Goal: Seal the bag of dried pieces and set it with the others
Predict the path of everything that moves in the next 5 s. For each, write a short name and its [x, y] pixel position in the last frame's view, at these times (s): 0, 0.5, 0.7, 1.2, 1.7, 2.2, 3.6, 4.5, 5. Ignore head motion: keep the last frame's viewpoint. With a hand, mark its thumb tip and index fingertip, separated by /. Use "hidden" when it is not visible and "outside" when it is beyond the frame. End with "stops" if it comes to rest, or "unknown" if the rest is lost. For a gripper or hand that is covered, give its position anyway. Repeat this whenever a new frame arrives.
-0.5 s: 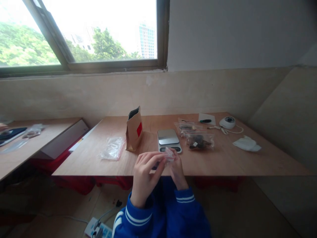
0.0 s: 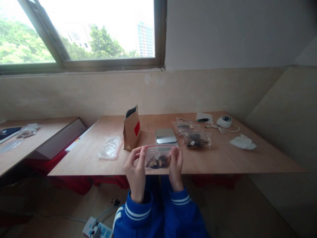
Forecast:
left hand: [146, 150]/[147, 150] [136, 151]/[139, 152] [139, 151]/[141, 151] [139, 152]/[138, 153] [140, 154]/[139, 156] stops
right hand: [174, 149]/[172, 149] [175, 148]/[173, 150] [178, 148]/[175, 149] [176, 148]/[174, 148] [177, 149]/[176, 152] [177, 149]/[176, 150] [169, 152]/[167, 152] stops

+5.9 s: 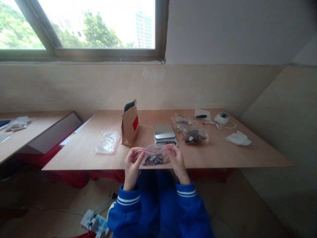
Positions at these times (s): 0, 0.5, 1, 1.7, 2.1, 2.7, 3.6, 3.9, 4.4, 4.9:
left hand: [144, 152]/[143, 152] [140, 151]/[138, 151] [145, 152]/[144, 151] [145, 150]/[145, 151] [145, 150]/[145, 151] [146, 152]/[144, 153] [146, 151]/[146, 152] [147, 152]/[147, 151] [150, 153]/[150, 153] [153, 155]/[152, 156]
right hand: [166, 148]/[164, 148] [162, 151]/[162, 150] [164, 149]/[164, 149] [164, 149]/[163, 147] [164, 150]/[163, 149] [166, 152]/[165, 153] [163, 153]/[160, 152] [162, 152]/[162, 152] [163, 152]/[164, 154] [160, 155]/[160, 156]

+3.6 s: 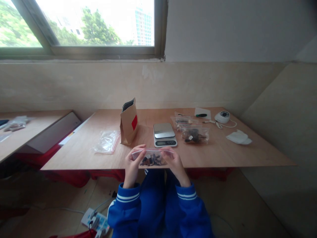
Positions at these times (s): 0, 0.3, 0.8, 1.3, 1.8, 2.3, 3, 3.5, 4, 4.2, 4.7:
clear zip bag of dried pieces: [153, 158] [154, 159] [155, 160] [155, 161] [156, 161] [155, 161] [154, 159] [159, 152] [199, 150] [199, 150] [192, 140]
left hand: [145, 151]/[145, 151] [146, 152]/[146, 150] [149, 152]/[148, 152] [152, 154]/[151, 155] [151, 154]/[150, 154] [154, 154]/[154, 154] [142, 148]/[147, 150] [138, 148]/[144, 146] [134, 150]/[138, 150] [132, 150]/[133, 148] [135, 140]/[118, 133]
right hand: [162, 152]/[159, 151] [161, 151]/[161, 152] [162, 151]/[163, 154] [159, 155]/[159, 156] [159, 153]/[160, 155] [155, 153]/[155, 154] [161, 151]/[158, 148] [170, 147]/[169, 146] [207, 149]/[214, 148] [200, 150]/[213, 146] [190, 146]/[187, 138]

